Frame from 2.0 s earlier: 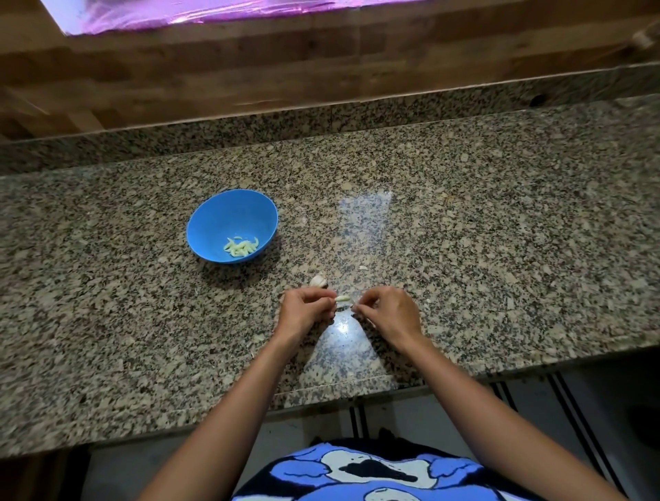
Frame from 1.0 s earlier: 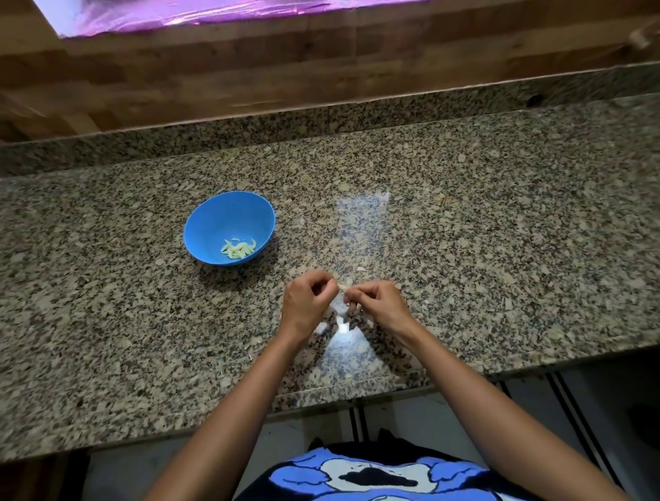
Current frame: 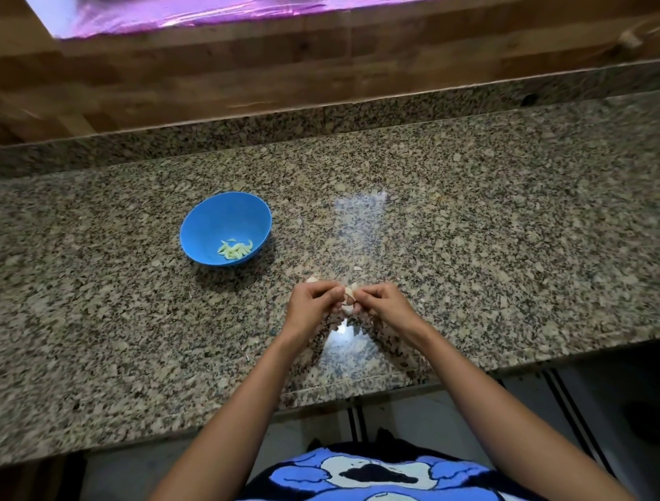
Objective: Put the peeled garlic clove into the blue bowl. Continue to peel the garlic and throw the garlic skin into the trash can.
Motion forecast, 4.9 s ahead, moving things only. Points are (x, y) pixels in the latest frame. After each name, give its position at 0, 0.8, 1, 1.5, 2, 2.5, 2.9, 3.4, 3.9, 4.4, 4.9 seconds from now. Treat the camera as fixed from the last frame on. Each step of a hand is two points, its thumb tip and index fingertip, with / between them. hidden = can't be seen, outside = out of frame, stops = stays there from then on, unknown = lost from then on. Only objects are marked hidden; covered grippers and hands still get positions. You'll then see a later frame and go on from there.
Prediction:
pale garlic clove: (349, 292) (349, 291) (347, 290) (343, 293) (347, 290) (350, 292) (284, 289) stops
garlic skin scraps: hidden hidden hidden hidden hidden hidden (336, 302) hidden hidden hidden outside
left hand: (341, 292)/(345, 289) (347, 292)/(346, 278) (343, 289)/(343, 274) (348, 294)/(343, 292) (323, 287)/(328, 284) (342, 293)/(344, 284) (278, 289)/(276, 284) (378, 281)/(353, 253) (333, 342)/(340, 327) (238, 363)/(238, 354) outside
right hand: (351, 292)/(344, 302) (348, 294)/(341, 300) (348, 291)/(342, 301) (345, 292)/(340, 300) (352, 294)/(345, 299) (358, 293)/(349, 301) (382, 298)/(371, 294) (408, 302)/(401, 306) (394, 301)/(385, 299) (293, 344)/(288, 355) outside

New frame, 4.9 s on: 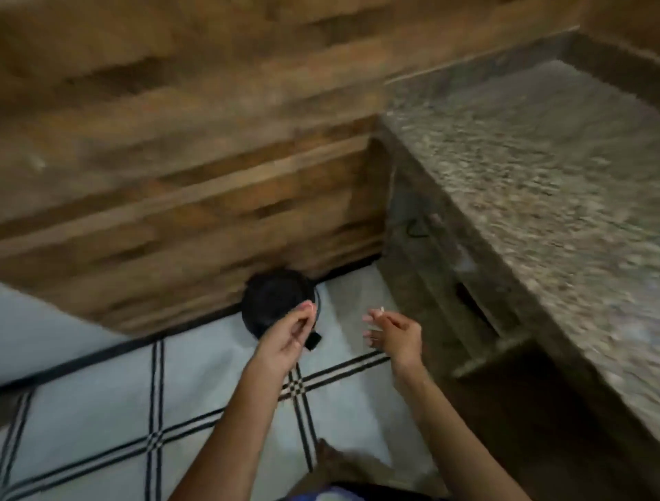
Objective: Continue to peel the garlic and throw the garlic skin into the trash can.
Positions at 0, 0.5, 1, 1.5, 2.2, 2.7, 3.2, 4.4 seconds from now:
garlic skin scraps: (382, 310) (305, 278) hidden hidden hidden hidden hidden hidden
left hand: (310, 310)/(311, 302) (226, 287)/(227, 281) (259, 301)/(261, 296) (267, 302)/(267, 301) (263, 314)/(268, 303) (311, 269)/(319, 262) outside outside
right hand: (375, 312)/(367, 313) (293, 282)/(290, 283) (284, 296)/(281, 305) (279, 297)/(279, 300) (275, 297)/(280, 301) (324, 256)/(320, 255) outside outside

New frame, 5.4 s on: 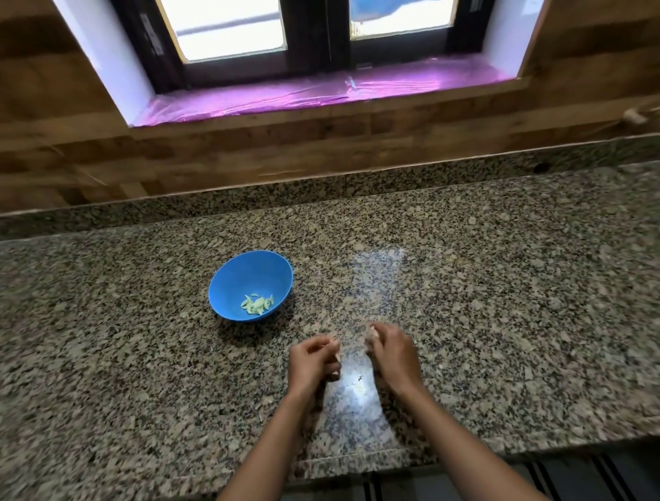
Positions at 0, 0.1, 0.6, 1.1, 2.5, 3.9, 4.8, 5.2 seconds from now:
slim curved garlic clove: (335, 344) (336, 358) (340, 354) (333, 349) (336, 348) (336, 355) (341, 365) (341, 363)
left hand: (340, 344)/(340, 347) (339, 348)/(336, 347) (342, 354)/(343, 352) (331, 343)/(334, 344) (333, 348)/(333, 340) (324, 349)/(325, 360) (337, 365)/(338, 355) (335, 370)/(337, 357)
right hand: (370, 333)/(368, 323) (383, 342)/(376, 324) (337, 356)/(338, 356) (347, 348)/(346, 351) (334, 354)/(326, 354) (333, 350)/(336, 367) (341, 361)/(340, 380) (342, 365)/(336, 373)

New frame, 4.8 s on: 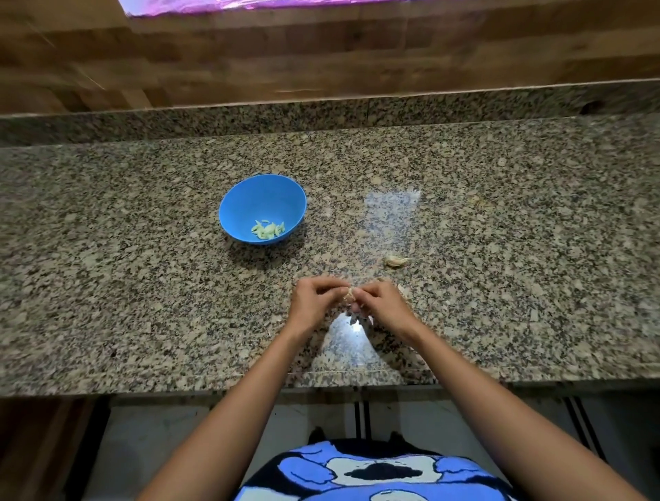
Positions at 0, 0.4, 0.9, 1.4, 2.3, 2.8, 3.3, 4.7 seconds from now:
slim curved garlic clove: (351, 292) (350, 290) (319, 287) (291, 285) (291, 285) (291, 285) (291, 285) hidden
tiny brownish garlic clove: hidden (381, 281) (381, 281) (378, 278) (373, 274) (368, 269) (354, 268) (354, 268)
white garlic skin scraps: hidden hidden (393, 297) (421, 299) (405, 286) (404, 280) (464, 295) outside
left hand: (346, 292)/(348, 284) (345, 297)/(347, 285) (317, 278)/(314, 259) (386, 287)/(391, 281) (369, 270)/(370, 264) (364, 269)/(365, 266) (411, 309)/(401, 274) outside
right hand: (351, 289)/(349, 306) (352, 292)/(345, 299) (394, 298)/(394, 301) (415, 301)/(410, 296) (396, 289)/(392, 294) (397, 283)/(393, 289) (452, 298)/(448, 295) outside

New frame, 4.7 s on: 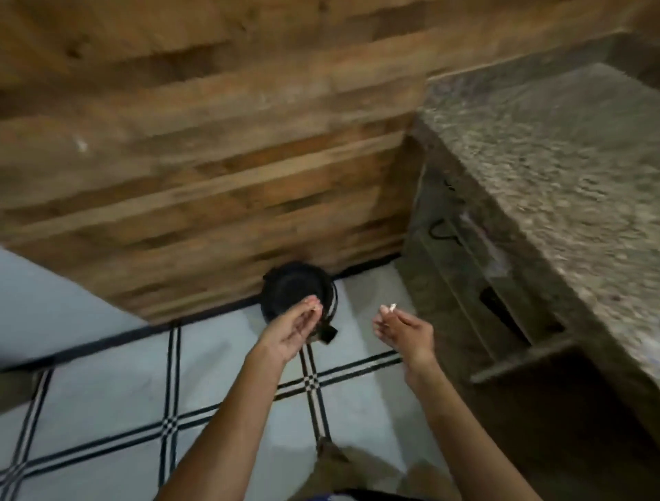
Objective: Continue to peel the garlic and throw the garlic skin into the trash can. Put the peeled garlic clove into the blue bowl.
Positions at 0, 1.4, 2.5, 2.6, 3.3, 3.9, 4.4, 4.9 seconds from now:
white garlic skin scraps: (392, 308) (289, 284) hidden hidden hidden hidden hidden hidden
left hand: (313, 304)/(316, 299) (254, 281)/(256, 281) unknown
right hand: (380, 311)/(377, 315) (280, 286)/(279, 291) (291, 298)/(294, 299) (291, 293)/(296, 298) (505, 328)/(503, 315) outside outside outside

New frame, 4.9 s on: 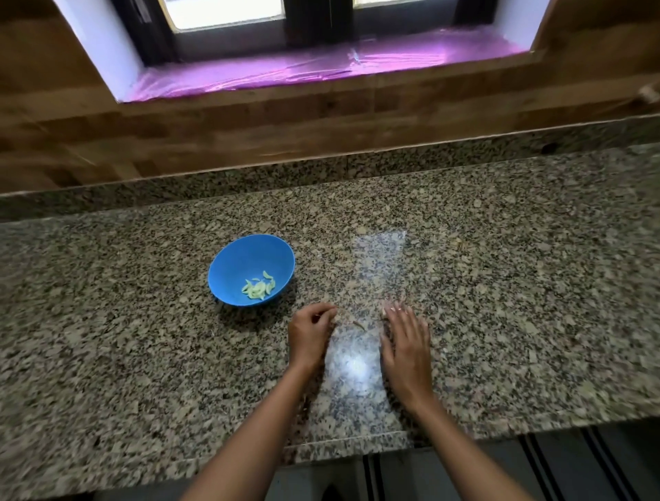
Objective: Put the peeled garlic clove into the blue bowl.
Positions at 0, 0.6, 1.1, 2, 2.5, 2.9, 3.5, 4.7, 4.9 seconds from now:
tiny brownish garlic clove: (359, 324) (361, 329) (363, 333) (357, 328) (348, 342) (349, 343) (351, 345) (345, 337) (344, 335)
left hand: (334, 311)/(335, 306) (356, 325)/(357, 324) (364, 335)/(359, 324) (357, 322)/(358, 317) (346, 340)/(344, 339) (344, 350)/(340, 354) (348, 343)/(348, 343) (340, 331)/(340, 336) (335, 330)/(337, 340)
right hand: (383, 335)/(386, 304) (377, 345)/(378, 321) (407, 331)/(404, 320) (355, 330)/(348, 331) (354, 344)/(356, 319) (358, 366)/(362, 328) (350, 348)/(343, 339) (347, 333)/(344, 343) (347, 331)/(344, 340)

